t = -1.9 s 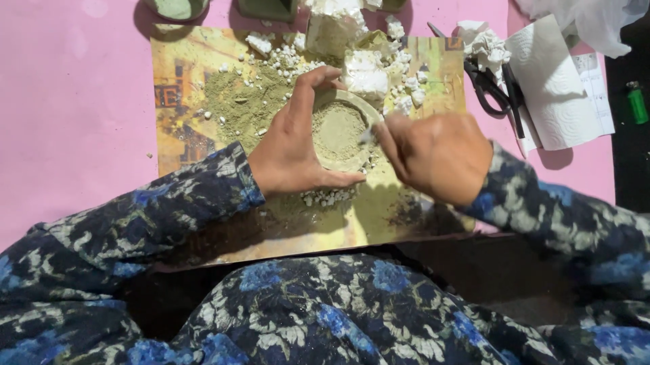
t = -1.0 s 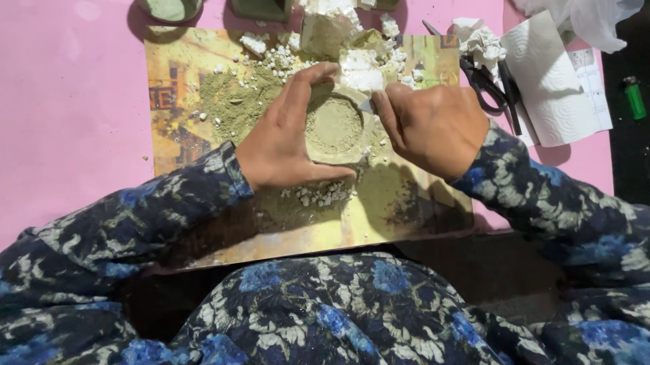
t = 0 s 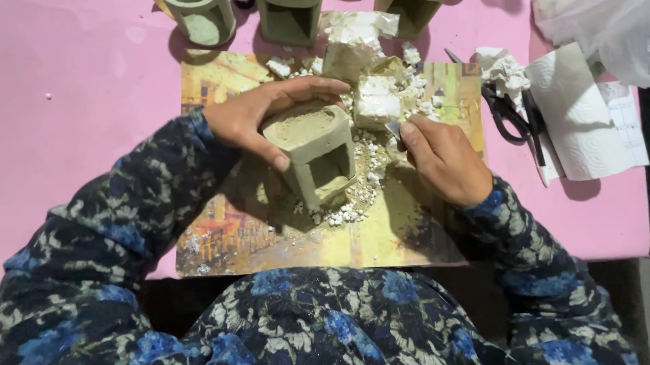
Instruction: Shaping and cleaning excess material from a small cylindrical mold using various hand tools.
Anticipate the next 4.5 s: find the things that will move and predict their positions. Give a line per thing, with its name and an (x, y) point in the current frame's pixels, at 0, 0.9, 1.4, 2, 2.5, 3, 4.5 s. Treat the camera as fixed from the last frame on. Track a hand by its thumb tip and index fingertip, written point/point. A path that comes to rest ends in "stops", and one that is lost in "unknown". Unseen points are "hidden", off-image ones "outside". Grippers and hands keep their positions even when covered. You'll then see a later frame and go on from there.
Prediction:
grey-green cement mold with round recess: (314, 149) (309, 146) (322, 158) (322, 142) stops
red-handled utility knife: (395, 129) (390, 132) (379, 147) (353, 121) (369, 148) (356, 138) (366, 150)
left hand: (287, 172)/(344, 86) (288, 182)/(336, 88) (320, 200)/(318, 121) (333, 182)/(313, 106) (334, 184)/(313, 106) (333, 180)/(313, 106) (339, 180)/(316, 106)
right hand: (406, 125)/(408, 145) (399, 133)/(409, 153) (386, 147)/(397, 164) (363, 116)/(375, 135) (377, 146)/(393, 162) (365, 134)/(379, 152) (376, 146)/(390, 167)

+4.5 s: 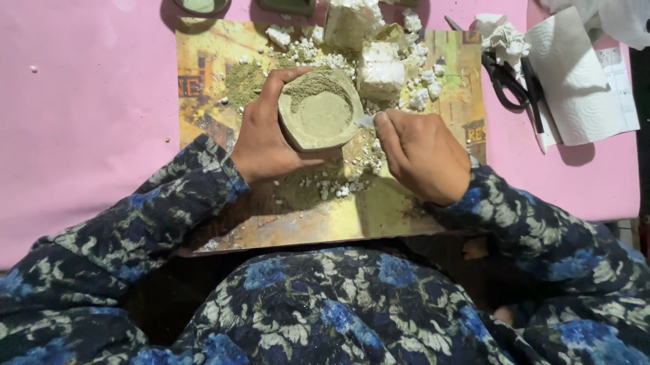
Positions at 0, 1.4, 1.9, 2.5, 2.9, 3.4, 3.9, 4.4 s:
grey-green cement mold with round recess: (320, 111) (318, 108) (319, 109) (321, 109) (321, 112) (313, 94) (309, 113) (316, 111)
red-handled utility knife: (367, 122) (354, 98) (360, 109) (355, 124) (397, 110) (419, 89) (412, 115) (416, 138)
left hand: (336, 156)/(308, 71) (342, 150)/(304, 67) (342, 150)/(303, 69) (344, 150)/(303, 70) (328, 176)/(301, 58) (303, 125)/(310, 49) (292, 111)/(304, 66) (317, 166)/(316, 62)
right hand: (378, 117)/(394, 140) (366, 92)/(379, 120) (373, 105)/(385, 128) (366, 120)/(375, 141) (391, 118)/(417, 134) (425, 88)/(420, 116) (419, 116)/(404, 138) (439, 129)/(409, 134)

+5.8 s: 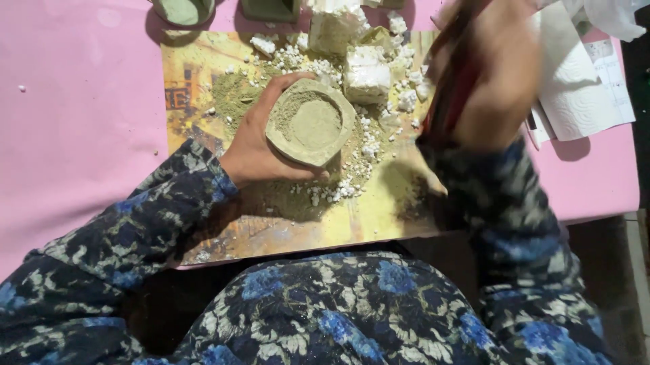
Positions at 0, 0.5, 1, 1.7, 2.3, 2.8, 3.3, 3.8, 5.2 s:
grey-green cement mold with round recess: (310, 123) (314, 124) (314, 123) (315, 127) (316, 126) (320, 125) (320, 127) (321, 131) (320, 133)
red-handled utility knife: (452, 81) (357, 164) (375, 148) (380, 119) (377, 146) (395, 141) (367, 151) (377, 149) (418, 124)
left hand: (321, 173)/(309, 78) (324, 177)/(309, 74) (323, 175)/(309, 75) (322, 180)/(308, 79) (327, 178)/(311, 77) (328, 177)/(312, 79) (326, 180)/(311, 77) (327, 186)/(316, 81) (323, 190)/(315, 84)
right hand: (471, 40)/(442, 42) (355, 177)/(387, 171) (380, 162)/(416, 164) (384, 131)/(419, 139) (378, 159)/(419, 153) (395, 154)/(431, 154) (370, 162)/(409, 158) (382, 159)/(419, 157) (422, 135)/(456, 140)

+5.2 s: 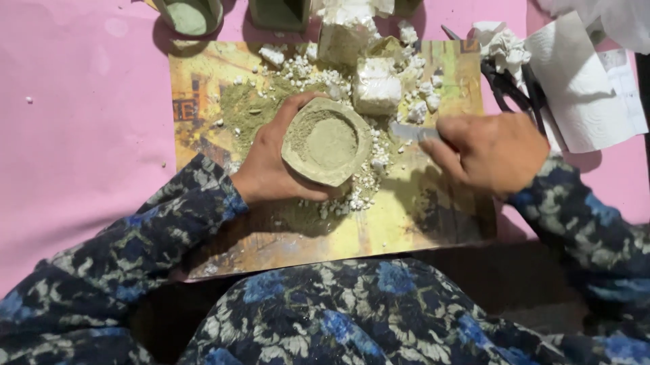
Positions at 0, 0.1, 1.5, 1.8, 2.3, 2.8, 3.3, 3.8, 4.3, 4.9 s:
grey-green cement mold with round recess: (326, 142) (327, 137) (328, 147) (327, 152) (328, 145) (328, 149) (327, 149) (328, 150) (327, 149) (310, 124)
red-handled utility knife: (422, 134) (412, 143) (381, 165) (398, 135) (392, 152) (387, 156) (389, 163) (390, 156) (382, 165) (432, 116)
left hand: (329, 198)/(322, 95) (331, 190)/(322, 90) (328, 203)/(326, 99) (326, 207)/(327, 105) (331, 198)/(325, 97) (329, 203)/(325, 103) (326, 203)/(324, 101) (329, 205)/(328, 104) (325, 204)/(327, 102) (303, 170)/(304, 78)
right hand: (426, 144)/(460, 149) (417, 154)/(446, 163) (390, 178)/(421, 170) (407, 141)/(437, 152) (396, 163)/(431, 159) (392, 167)/(425, 163) (396, 175)/(428, 172) (392, 165)/(422, 163) (389, 176)/(425, 171) (434, 126)/(451, 140)

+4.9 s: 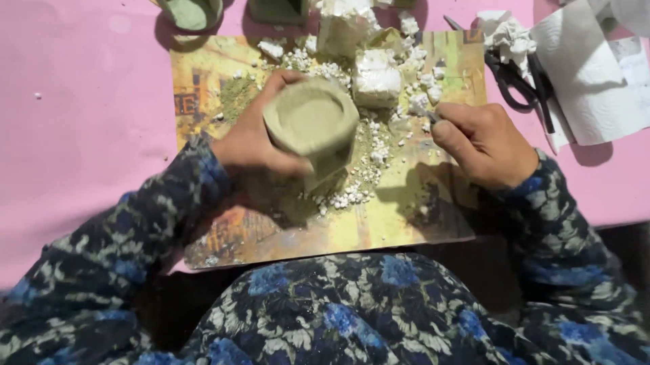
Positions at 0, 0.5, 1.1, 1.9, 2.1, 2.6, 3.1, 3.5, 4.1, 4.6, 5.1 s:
grey-green cement mold with round recess: (312, 126) (298, 125) (305, 142) (301, 138) (303, 137) (307, 142) (309, 146) stops
red-handled utility knife: (433, 117) (421, 148) (380, 122) (353, 147) (334, 100) (358, 127) (346, 129) (343, 111) (357, 150) (347, 140) (350, 142)
left hand: (306, 171)/(307, 80) (277, 133)/(301, 85) (285, 188)/(312, 108) (279, 191)/(307, 98) (281, 183)/(306, 102) (284, 189)/(310, 107) (286, 192)/(310, 110) (287, 187)/(313, 110) (290, 195)/(314, 117) stops
right hand: (435, 127)/(452, 141) (428, 157)/(424, 163) (395, 124)/(405, 137) (362, 141)/(383, 159) (345, 90)/(364, 114) (368, 123)/(387, 140) (355, 125)/(376, 142) (356, 102)/(381, 132) (366, 144)/(395, 170) (358, 133)/(379, 161) (361, 136)/(383, 163)

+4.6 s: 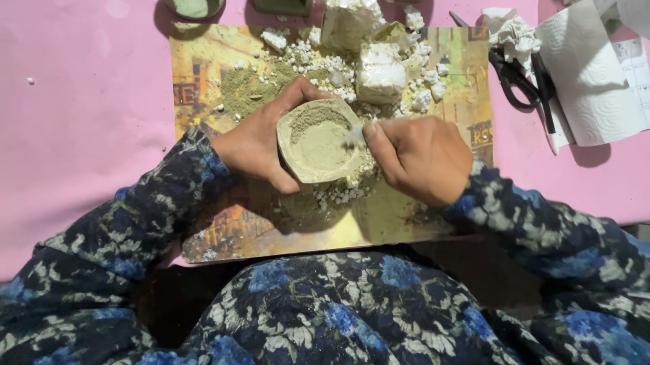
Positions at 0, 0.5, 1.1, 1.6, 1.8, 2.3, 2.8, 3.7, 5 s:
grey-green cement mold with round recess: (321, 141) (322, 139) (325, 138) (326, 139) (328, 137) (336, 139) (332, 129) (335, 128) (333, 119)
red-handled utility knife: (357, 135) (361, 137) (360, 129) (359, 148) (364, 124) (374, 123) (376, 104) (374, 123) (366, 125)
left hand: (297, 189)/(326, 108) (300, 189)/(326, 105) (303, 184)/(327, 103) (308, 185)/(325, 104) (311, 186)/(326, 100) (331, 191)/(328, 91) (331, 179)/(318, 94) (332, 179)/(322, 84) (338, 169)/(314, 86)
right hand: (369, 129)/(390, 158) (374, 131)/(394, 160) (372, 122)/(371, 140) (373, 142)/(388, 167) (377, 116)/(390, 143) (388, 117)/(401, 148) (391, 96)/(403, 137) (390, 117)/(397, 144) (380, 118)/(398, 150)

